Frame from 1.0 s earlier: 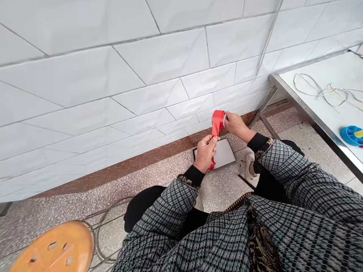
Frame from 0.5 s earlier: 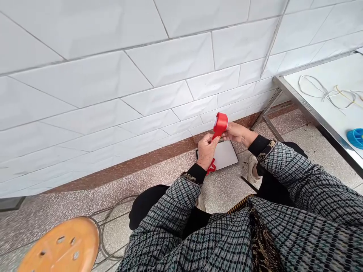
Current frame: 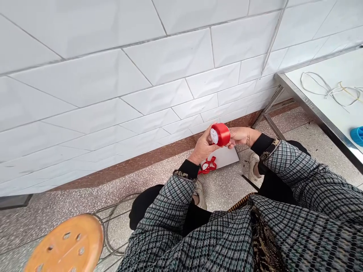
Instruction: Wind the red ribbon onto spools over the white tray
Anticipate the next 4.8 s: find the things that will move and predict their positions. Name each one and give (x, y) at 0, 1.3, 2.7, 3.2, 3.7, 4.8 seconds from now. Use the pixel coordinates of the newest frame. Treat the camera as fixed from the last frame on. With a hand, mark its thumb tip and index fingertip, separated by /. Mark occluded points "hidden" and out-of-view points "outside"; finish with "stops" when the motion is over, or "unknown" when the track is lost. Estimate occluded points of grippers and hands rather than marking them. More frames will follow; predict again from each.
spool of red ribbon: (220, 134) (225, 120) (221, 128) (217, 128) (219, 130) (225, 117)
loose red ribbon length: (209, 164) (216, 157) (210, 163) stops
left hand: (227, 148)/(219, 127) (223, 137)/(222, 139) (223, 139)/(215, 121) (219, 138)/(218, 131) (218, 138)/(214, 142) (219, 131)/(216, 136)
right hand: (213, 143)/(215, 140) (230, 117)/(230, 118) (213, 134)/(216, 136) (218, 132)/(215, 129) (224, 131)/(217, 125) (228, 116)/(228, 117)

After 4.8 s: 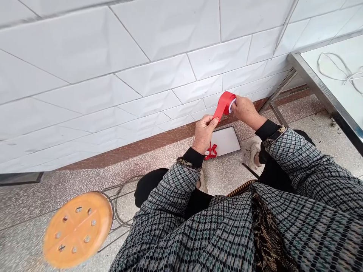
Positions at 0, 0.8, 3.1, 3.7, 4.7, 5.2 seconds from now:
spool of red ribbon: (228, 104) (239, 105) (327, 0) (277, 31) (274, 59) (263, 73)
loose red ribbon length: (212, 149) (218, 164) (231, 147) (232, 165) (238, 154) (217, 159)
left hand: (222, 117)/(218, 122) (235, 120)/(227, 131) (179, 86)/(174, 93) (287, 58)/(260, 91) (275, 100)/(258, 114) (238, 103)/(235, 105)
right hand: (231, 103)/(231, 104) (234, 114)/(233, 119) (359, 4)/outside (318, 3)/(294, 3) (282, 52)/(284, 35) (272, 75)/(273, 60)

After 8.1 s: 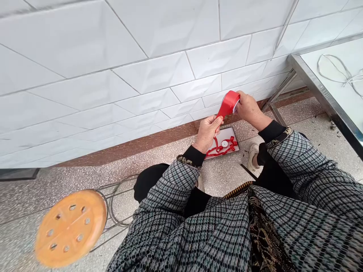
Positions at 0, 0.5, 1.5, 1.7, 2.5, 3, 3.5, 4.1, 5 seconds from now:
spool of red ribbon: (228, 107) (230, 104) (222, 112) (224, 112) (228, 108) (224, 116) (228, 110) (232, 100) (226, 115)
left hand: (226, 114)/(221, 123) (227, 116)/(225, 125) (224, 122)/(222, 114) (225, 121)/(221, 122) (225, 119)/(221, 124) (226, 130)/(223, 117) (226, 120)/(222, 122) (224, 116)/(223, 125) (226, 128)/(222, 107)

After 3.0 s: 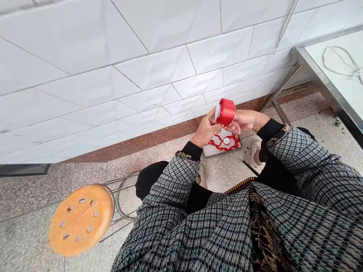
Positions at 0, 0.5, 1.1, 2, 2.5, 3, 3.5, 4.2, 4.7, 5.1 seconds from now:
spool of red ribbon: (226, 112) (229, 105) (234, 96) (228, 111) (225, 113) (234, 99) (233, 99) (231, 101) stops
left hand: (228, 125)/(225, 113) (228, 115)/(224, 117) (225, 112)/(224, 120) (228, 123)/(224, 103) (221, 122)/(224, 116) (226, 116)/(224, 119) (227, 117)/(224, 122) (222, 117)/(220, 120) (224, 116)/(221, 118) (224, 114)/(220, 119)
right hand: (214, 117)/(227, 125) (233, 104)/(232, 101) (224, 96)/(233, 105) (220, 120)/(228, 123) (221, 116)/(223, 119) (239, 99)/(240, 97) (238, 100)/(236, 101) (230, 105)/(233, 109) (228, 105)/(233, 109) (227, 105)/(230, 109)

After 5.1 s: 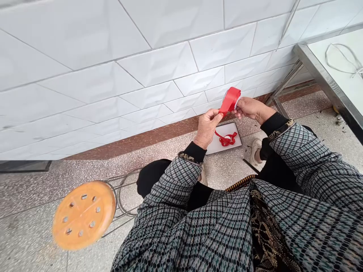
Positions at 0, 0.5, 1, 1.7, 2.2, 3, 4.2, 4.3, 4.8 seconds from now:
spool of red ribbon: (232, 99) (230, 100) (228, 108) (236, 92) (307, 57) (242, 89) (224, 103) stops
loose red ribbon length: (222, 138) (221, 141) (222, 140) (223, 136) (200, 118) (236, 129) (212, 142) stops
left hand: (225, 112)/(222, 117) (228, 113)/(223, 120) (230, 123)/(226, 104) (228, 115)/(227, 111) (159, 139)/(160, 142) (244, 101)/(238, 102) (214, 113)/(213, 112) (216, 114)/(214, 112) (215, 108)/(212, 111)
right hand: (228, 102)/(231, 107) (226, 108)/(229, 110) (224, 117)/(227, 122) (238, 92)/(234, 89) (299, 61)/(295, 63) (253, 85)/(249, 84) (233, 98)/(232, 98) stops

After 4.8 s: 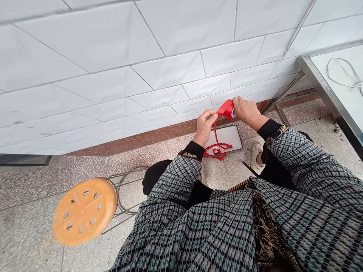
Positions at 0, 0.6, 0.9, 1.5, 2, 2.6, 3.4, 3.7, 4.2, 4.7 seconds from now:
spool of red ribbon: (229, 109) (228, 112) (230, 110) (237, 102) (237, 103) (236, 101) (235, 102) (234, 103) (234, 103) (230, 113)
left hand: (220, 112)/(217, 114) (215, 111)/(213, 115) (221, 109)/(218, 115) (229, 117)/(225, 122) (224, 112)/(220, 122) (233, 119)/(229, 124) (232, 119)/(228, 125) (233, 118)/(227, 118) (232, 119)/(226, 121) (232, 127)/(229, 107)
right hand: (237, 105)/(236, 104) (236, 107)/(234, 108) (238, 105)/(237, 105) (242, 101)/(243, 100) (241, 103)/(240, 101) (233, 103)/(235, 106) (231, 107)/(231, 109) (230, 112)/(230, 111) (231, 110)/(230, 109) (222, 119)/(227, 124)

